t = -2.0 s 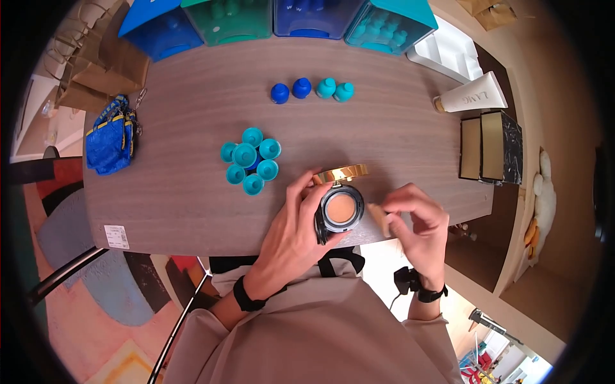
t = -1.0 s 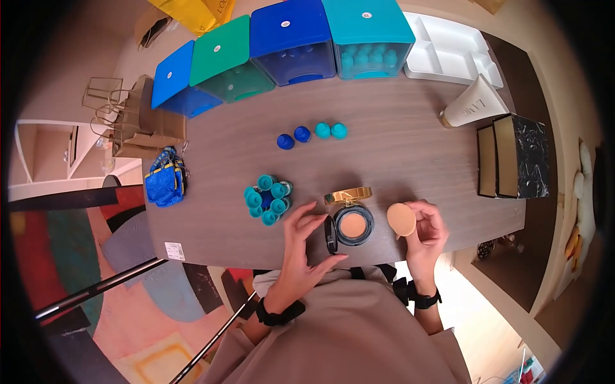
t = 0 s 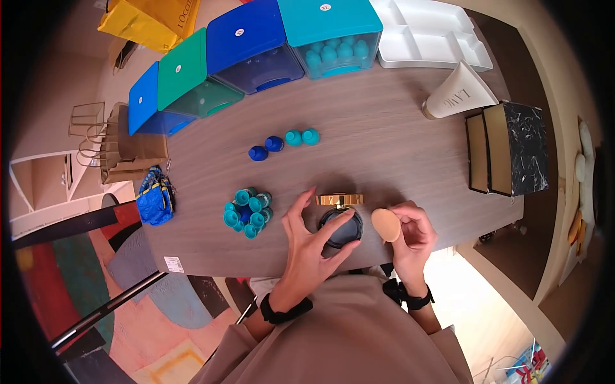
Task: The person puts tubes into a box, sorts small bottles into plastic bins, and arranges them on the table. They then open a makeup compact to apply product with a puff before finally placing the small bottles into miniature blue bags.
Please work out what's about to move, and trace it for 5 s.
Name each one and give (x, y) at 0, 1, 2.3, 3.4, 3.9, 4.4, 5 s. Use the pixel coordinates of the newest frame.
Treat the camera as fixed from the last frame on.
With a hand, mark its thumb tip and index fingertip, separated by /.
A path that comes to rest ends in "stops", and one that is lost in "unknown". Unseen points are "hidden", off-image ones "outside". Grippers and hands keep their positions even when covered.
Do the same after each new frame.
round beige and black makeup puff: (386, 225) (392, 226) (342, 232) (333, 218) (335, 217) (340, 217) (330, 222)
left hand: (354, 243)/(350, 214) (349, 249)/(311, 217) unknown
right hand: (384, 224)/(390, 209) (394, 224)/(396, 210) (353, 237)/(347, 233) (337, 236)/(325, 220) (341, 235)/(329, 218) (341, 244)/(336, 222) (342, 242)/(327, 181)

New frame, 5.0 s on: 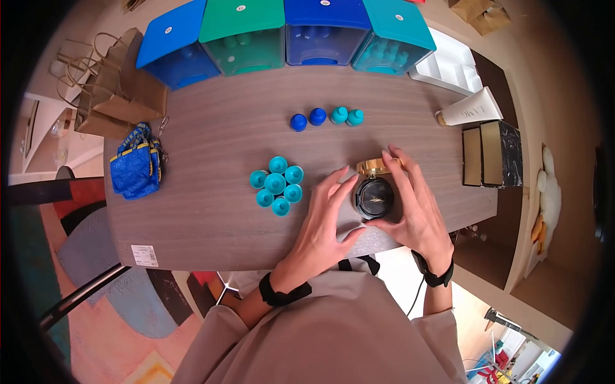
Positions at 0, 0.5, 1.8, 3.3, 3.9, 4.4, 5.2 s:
round gold and black makeup compact: (374, 195) (378, 200) (375, 206) (396, 130) stops
bunch of small teal bottles: (277, 184) (277, 184) (277, 184) (278, 186) (277, 181) (272, 171) (270, 170)
left hand: (361, 229)/(355, 176) (368, 224)/(381, 177) (366, 215)/(377, 193) (282, 213)/(257, 153) (277, 207)/(259, 151) (270, 198)/(256, 143) (272, 201)/(251, 140)
right hand: (375, 222)/(387, 154) (378, 223)/(379, 191) (381, 224)/(393, 203) (297, 211)/(291, 154) (297, 199)/(279, 153) (290, 189)/(272, 146) (291, 194)/(274, 140)

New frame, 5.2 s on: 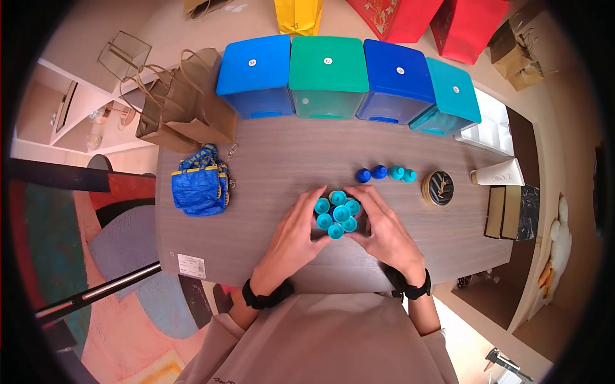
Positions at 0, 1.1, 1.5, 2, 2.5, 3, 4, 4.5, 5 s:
miniature blue bag with yellow zipper: (198, 189) (198, 189) (198, 189) (202, 182) (204, 184) (196, 185) (275, 288) (284, 291) (282, 291)
left hand: (332, 238)/(324, 187) (310, 254)/(284, 271) (292, 251)/(277, 269) (216, 189)/(168, 175) (217, 190)/(169, 171) (202, 185)/(174, 172) (263, 294)/(257, 286) (297, 318)/(293, 258) (297, 321)/(303, 274)
right hand: (350, 236)/(346, 191) (392, 247)/(393, 237) (395, 244)/(396, 234) (401, 241)/(401, 236) (401, 241)/(401, 244) (400, 244)/(401, 248) (286, 304)/(286, 294) (303, 311)/(293, 302) (298, 318)/(279, 309)

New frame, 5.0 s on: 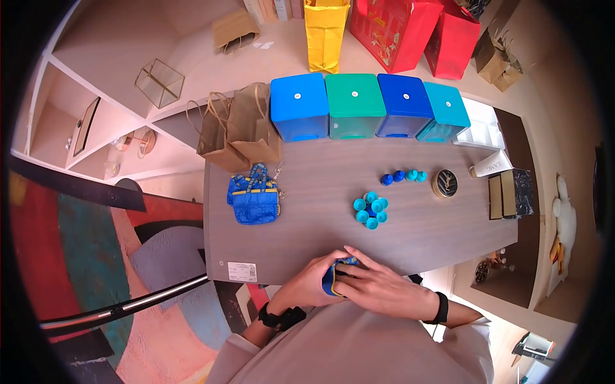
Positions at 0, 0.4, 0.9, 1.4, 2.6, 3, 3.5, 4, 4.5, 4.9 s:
miniature blue bag with yellow zipper: (334, 276) (336, 280) (342, 276) (344, 268) (338, 258) (338, 254) (341, 259) stops
left hand: (350, 299)/(352, 258) (348, 295)/(357, 265) (355, 291)/(362, 268) (357, 281)/(360, 261) (350, 278)/(352, 251) (349, 274)/(350, 250) (352, 275)/(355, 251) stops
right hand: (353, 292)/(338, 286) (358, 294)/(341, 290) (365, 292)/(346, 284) (366, 291)/(343, 273) (351, 279)/(333, 263) (347, 280)/(330, 262) (357, 283)/(336, 266) (363, 284)/(346, 268) (353, 282)/(356, 271) (353, 283)/(357, 269)

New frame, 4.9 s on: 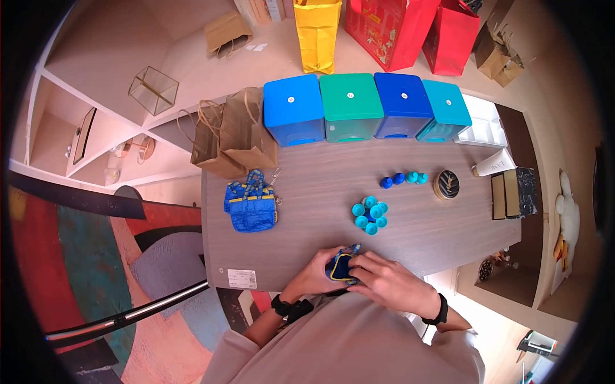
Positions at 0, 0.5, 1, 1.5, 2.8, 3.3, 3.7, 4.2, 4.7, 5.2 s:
miniature blue bag with yellow zipper: (340, 267) (344, 268) (347, 271) (347, 271) (351, 266) (340, 273) (335, 281) (334, 278) (338, 275) (337, 271)
left hand: (354, 283)/(352, 257) (357, 283)/(356, 255) (356, 285)/(356, 259) (352, 288)/(356, 258) (359, 284)/(361, 252) (345, 285)/(352, 259) (335, 297)/(344, 266) (337, 295)/(346, 262) (342, 288)/(348, 261) (340, 285)/(345, 256)
right hand: (352, 291)/(356, 277) (364, 288)/(361, 274) (364, 275)/(360, 268) (364, 274)/(363, 266) (364, 261)/(375, 262) (359, 270)/(368, 267) (361, 281)/(366, 278) (361, 277)/(363, 270) (365, 284)/(366, 271) (366, 273)/(357, 271)

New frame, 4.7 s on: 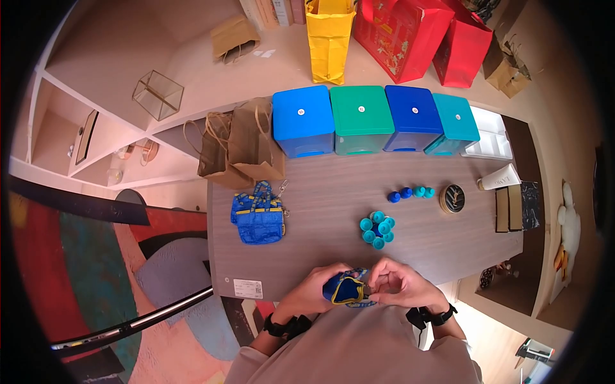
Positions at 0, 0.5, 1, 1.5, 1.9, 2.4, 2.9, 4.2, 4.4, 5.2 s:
miniature blue bag with yellow zipper: (345, 289) (344, 285) (339, 278) (339, 278) (338, 275) (335, 277) (334, 278) (335, 284) (332, 281) (332, 288)
left hand: (348, 301)/(355, 275) (347, 297)/(352, 271) (349, 294)/(346, 263) (348, 291)/(342, 259) (347, 283)/(338, 255) (347, 282)/(336, 255) (346, 282)/(336, 255) (346, 290)/(337, 263) (342, 288)/(333, 259) (346, 299)/(339, 263)
right hand: (371, 299)/(373, 286) (372, 286)/(364, 285) (371, 287)/(364, 276) (367, 282)/(366, 276) (367, 274)/(367, 263) (369, 272)/(370, 265) (365, 275)/(369, 254) (361, 282)/(373, 283) (355, 293)/(364, 287) (358, 300)/(364, 294)

